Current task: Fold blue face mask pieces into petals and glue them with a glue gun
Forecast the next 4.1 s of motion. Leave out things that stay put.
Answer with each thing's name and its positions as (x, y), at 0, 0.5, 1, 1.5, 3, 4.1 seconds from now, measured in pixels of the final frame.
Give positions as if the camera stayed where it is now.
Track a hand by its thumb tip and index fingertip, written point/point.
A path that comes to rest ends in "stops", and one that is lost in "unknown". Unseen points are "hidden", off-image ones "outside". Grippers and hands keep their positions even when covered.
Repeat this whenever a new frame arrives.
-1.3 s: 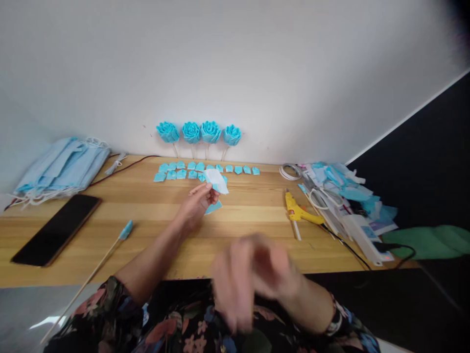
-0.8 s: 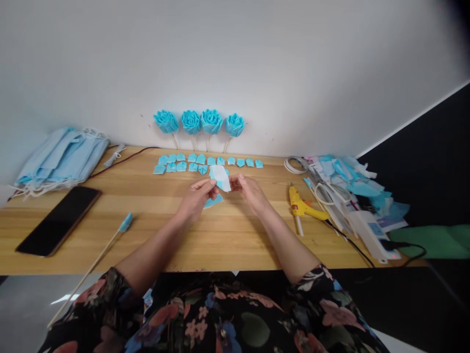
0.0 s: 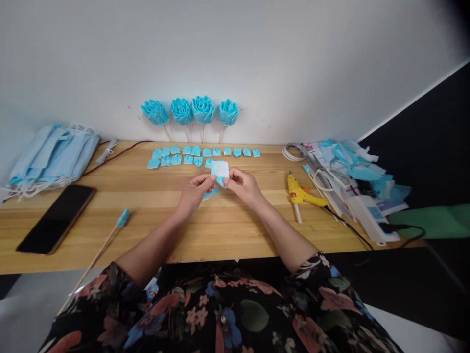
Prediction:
blue and white face mask piece: (220, 172) (219, 174) (218, 176) (221, 172) (220, 188) (220, 188)
left hand: (217, 177)/(215, 186) (209, 170)/(212, 180) (213, 176)/(211, 173) (217, 176)/(219, 180) (217, 180)/(216, 189) (219, 176)/(218, 187)
right hand: (223, 180)/(229, 184) (223, 181)/(230, 185) (222, 183)/(230, 187) (224, 179)/(231, 185) (228, 181)/(221, 174) (228, 183)/(219, 179)

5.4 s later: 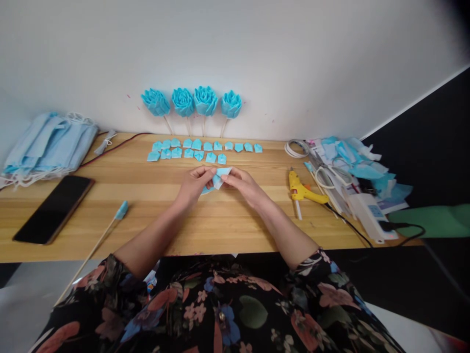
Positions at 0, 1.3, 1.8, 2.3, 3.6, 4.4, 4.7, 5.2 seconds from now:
left hand: (217, 170)/(215, 178) (224, 176)/(221, 181) (217, 170)/(214, 178) (220, 173)/(216, 182) (224, 177)/(217, 185) (218, 171)/(211, 178) (219, 171)/(213, 179) (222, 173)/(220, 171)
right hand: (221, 176)/(220, 176) (226, 176)/(230, 179) (236, 160)/(228, 162) (222, 175)/(224, 176) (230, 166)/(226, 160) (238, 160)/(235, 148) (228, 170)/(224, 156) (225, 175)/(222, 159)

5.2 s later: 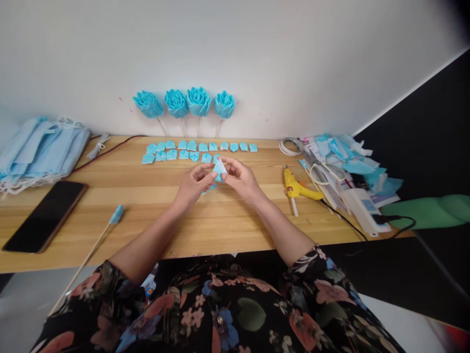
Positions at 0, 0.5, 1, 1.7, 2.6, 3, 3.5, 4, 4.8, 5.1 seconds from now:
left hand: (218, 173)/(216, 171) (209, 167)/(204, 175) (211, 169)/(208, 175) (215, 172)/(210, 179) (215, 173)/(209, 181) (216, 175)/(210, 181) (219, 173)/(213, 180) (217, 178)/(212, 180) stops
right hand: (220, 175)/(217, 159) (231, 163)/(227, 151) (225, 175)/(216, 170) (222, 177)/(218, 173) (221, 173)/(222, 173) (220, 173)/(223, 173) (220, 172)/(222, 166) (220, 173)/(221, 165) (243, 152)/(236, 165) (221, 172)/(219, 154)

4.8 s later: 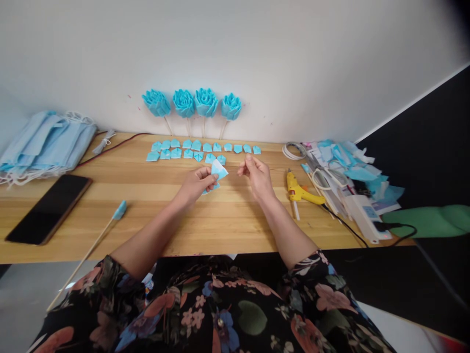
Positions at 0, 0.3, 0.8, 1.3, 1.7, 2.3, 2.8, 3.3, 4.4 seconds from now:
blue and white face mask piece: (219, 170) (219, 171) (222, 170) (221, 172) (224, 177) (223, 178) (222, 179) (222, 179) (217, 176)
right hand: (248, 153)/(240, 166) (225, 173)/(224, 155) (223, 177)/(222, 156) (236, 162)/(231, 150) (226, 171)/(224, 170) (223, 176)/(224, 177) (230, 169)/(227, 169) (228, 170)/(227, 172) (227, 172)/(221, 172)

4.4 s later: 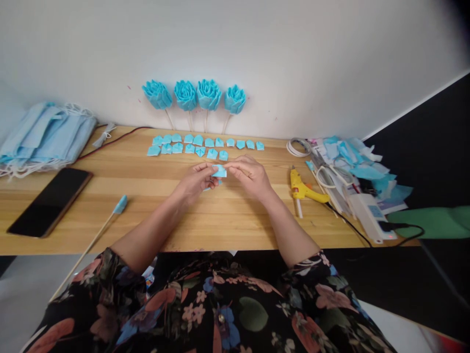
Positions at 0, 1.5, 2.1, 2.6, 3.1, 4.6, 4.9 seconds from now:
left hand: (221, 168)/(217, 172) (224, 170)/(219, 178) (222, 165)/(221, 174) (216, 159)/(219, 163) (218, 165)/(219, 165) (222, 173)/(219, 176) (221, 173)/(217, 177)
right hand: (230, 168)/(223, 167) (229, 166)/(224, 159) (230, 166)/(226, 157) (230, 165)/(227, 155) (229, 166)/(226, 157) (226, 171)/(221, 161) (227, 169)/(221, 160)

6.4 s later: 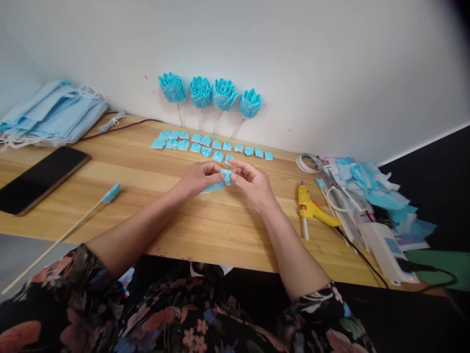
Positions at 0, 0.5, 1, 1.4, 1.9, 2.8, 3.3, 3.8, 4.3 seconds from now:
blue and white face mask piece: (226, 176) (231, 168) (229, 170) (228, 173) (228, 168) (227, 163) (229, 167) stops
left hand: (227, 177)/(221, 179) (230, 175)/(226, 176) (229, 179)/(221, 183) (227, 181)/(220, 185) (227, 175)/(223, 179) (223, 169)/(217, 172) (221, 161)/(221, 166) (224, 169)/(215, 177) (227, 172)/(221, 177)
right hand: (230, 175)/(226, 162) (234, 170)/(233, 156) (228, 172)/(228, 159) (226, 174)/(228, 158) (240, 164)/(233, 168) (237, 167)/(229, 174) (229, 176)/(234, 184) (225, 177)/(235, 186) (236, 168)/(234, 157)

